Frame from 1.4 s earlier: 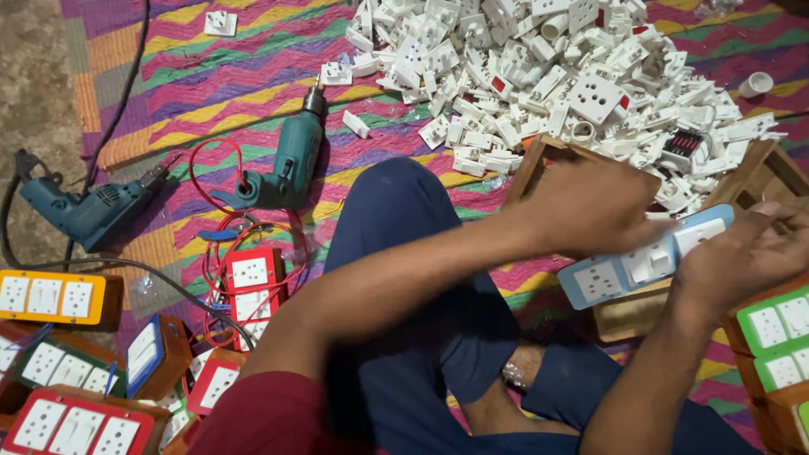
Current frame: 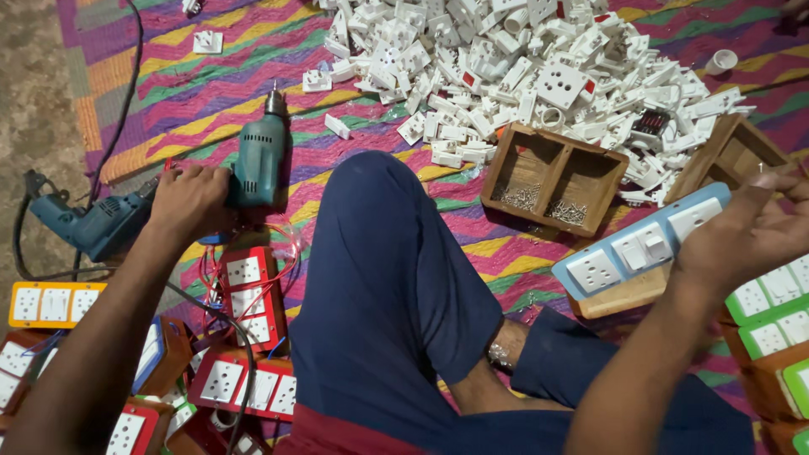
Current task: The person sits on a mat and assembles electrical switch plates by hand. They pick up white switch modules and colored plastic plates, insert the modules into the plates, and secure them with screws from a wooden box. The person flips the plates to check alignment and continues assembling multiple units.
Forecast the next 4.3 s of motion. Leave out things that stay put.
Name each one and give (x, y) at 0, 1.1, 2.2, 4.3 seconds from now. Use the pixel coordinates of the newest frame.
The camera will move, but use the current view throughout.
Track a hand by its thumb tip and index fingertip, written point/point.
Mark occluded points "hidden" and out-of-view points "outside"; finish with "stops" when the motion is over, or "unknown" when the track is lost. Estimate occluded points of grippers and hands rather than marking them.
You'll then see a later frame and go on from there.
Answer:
light blue switch plate with white modules: (642, 245) (656, 230) (594, 179) hidden
left hand: (235, 212)/(222, 178) (634, 263)/(619, 216) (602, 183)/(576, 174) unknown
right hand: (765, 180)/(774, 181) (755, 194)/(771, 201) (628, 169)/(629, 175) (487, 184)/(498, 168)

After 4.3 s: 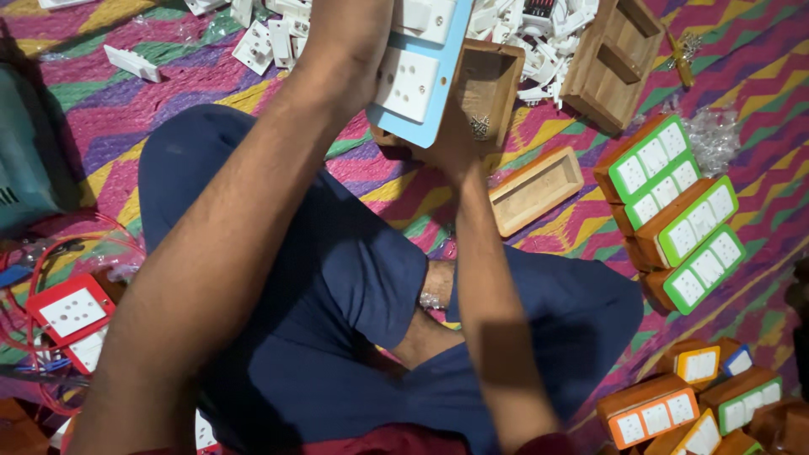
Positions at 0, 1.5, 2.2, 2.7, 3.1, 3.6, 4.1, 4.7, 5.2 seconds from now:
light blue switch plate with white modules: hidden (450, 107) (447, 100) (442, 105) (448, 113) (462, 68) (472, 55) (457, 34) (457, 49)
right hand: (396, 118)/(403, 95) (517, 107)/(546, 94) (537, 135)/(549, 98) (534, 133)/(537, 107) (531, 125)/(550, 103) (462, 116)/(450, 100) (412, 121)/(420, 92) (457, 115)/(456, 101) (466, 123)/(464, 119)

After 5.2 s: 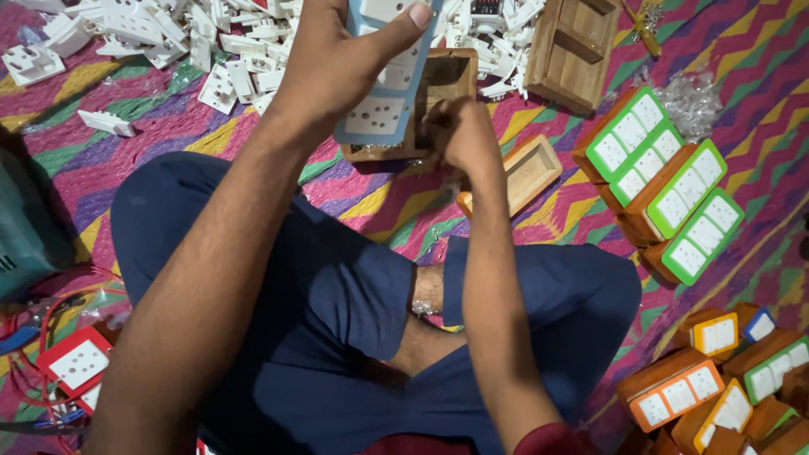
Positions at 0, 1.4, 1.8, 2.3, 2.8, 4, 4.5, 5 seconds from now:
light blue switch plate with white modules: (389, 57) (418, 84) (414, 101) (408, 92) (356, 40) (377, 69) (402, 107) (402, 113)
left hand: (420, 17)/(413, 22) (446, 44)/(443, 21) (440, 45)/(439, 47) (445, 60)/(393, 27) outside/(372, 3) outside/(409, 52) (416, 33)/(436, 61) (415, 38)/(434, 65)
right hand: (432, 124)/(429, 121) (463, 62)/(470, 73) (449, 66)/(461, 62) (464, 64)/(460, 56) (385, 124)/(393, 121) (460, 69)/(466, 45) (444, 71)/(456, 56) (450, 74)/(460, 62)

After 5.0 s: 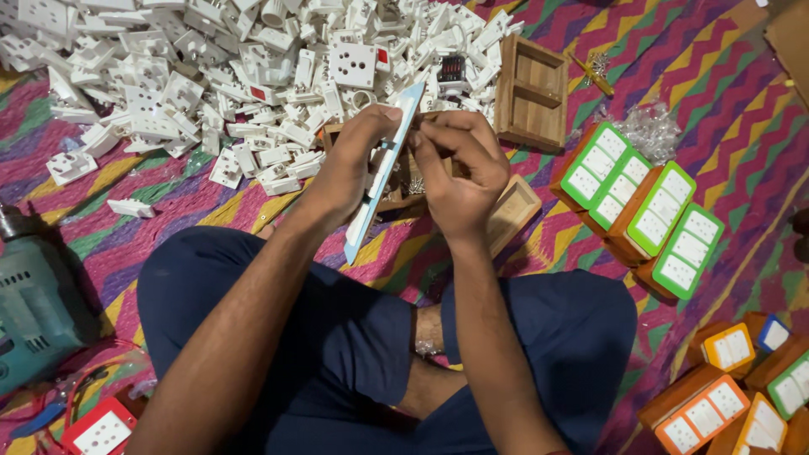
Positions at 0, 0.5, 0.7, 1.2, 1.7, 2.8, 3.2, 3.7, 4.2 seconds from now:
left hand: (386, 112)/(407, 130) (390, 118)/(412, 137) (390, 115)/(410, 137) (378, 115)/(405, 129) (379, 118)/(394, 137) (392, 141)/(402, 123) (405, 109)/(416, 137) (400, 113)/(417, 133) (393, 123)/(398, 147)
right hand: (419, 136)/(425, 127) (424, 135)/(425, 124) (421, 133)/(422, 123) (420, 151)/(410, 126) (418, 155)/(412, 124) (424, 136)/(426, 124) (431, 120)/(430, 111) (427, 124)/(428, 122) (418, 135)/(419, 125)

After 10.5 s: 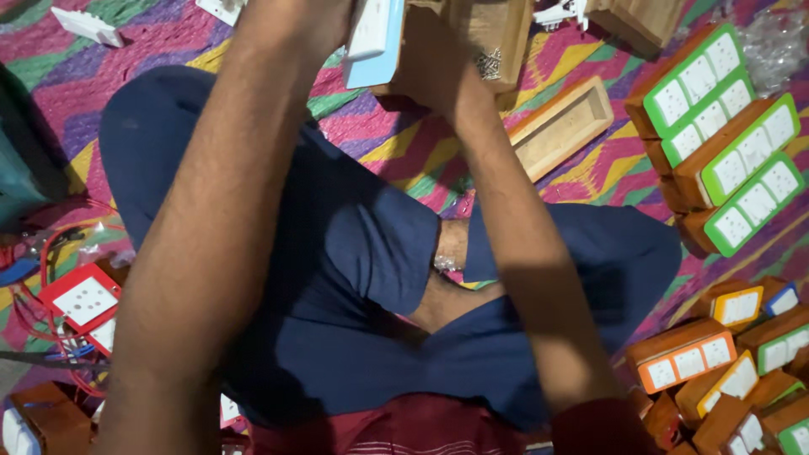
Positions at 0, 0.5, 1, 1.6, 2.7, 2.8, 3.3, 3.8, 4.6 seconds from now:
light blue switch plate with white modules: hidden hidden hidden (455, 12) (460, 35) (459, 33) (469, 30) (463, 13) (432, 25)
right hand: (359, 79)/(372, 41) (379, 79)/(375, 64) outside outside outside outside outside outside (506, 7)/outside

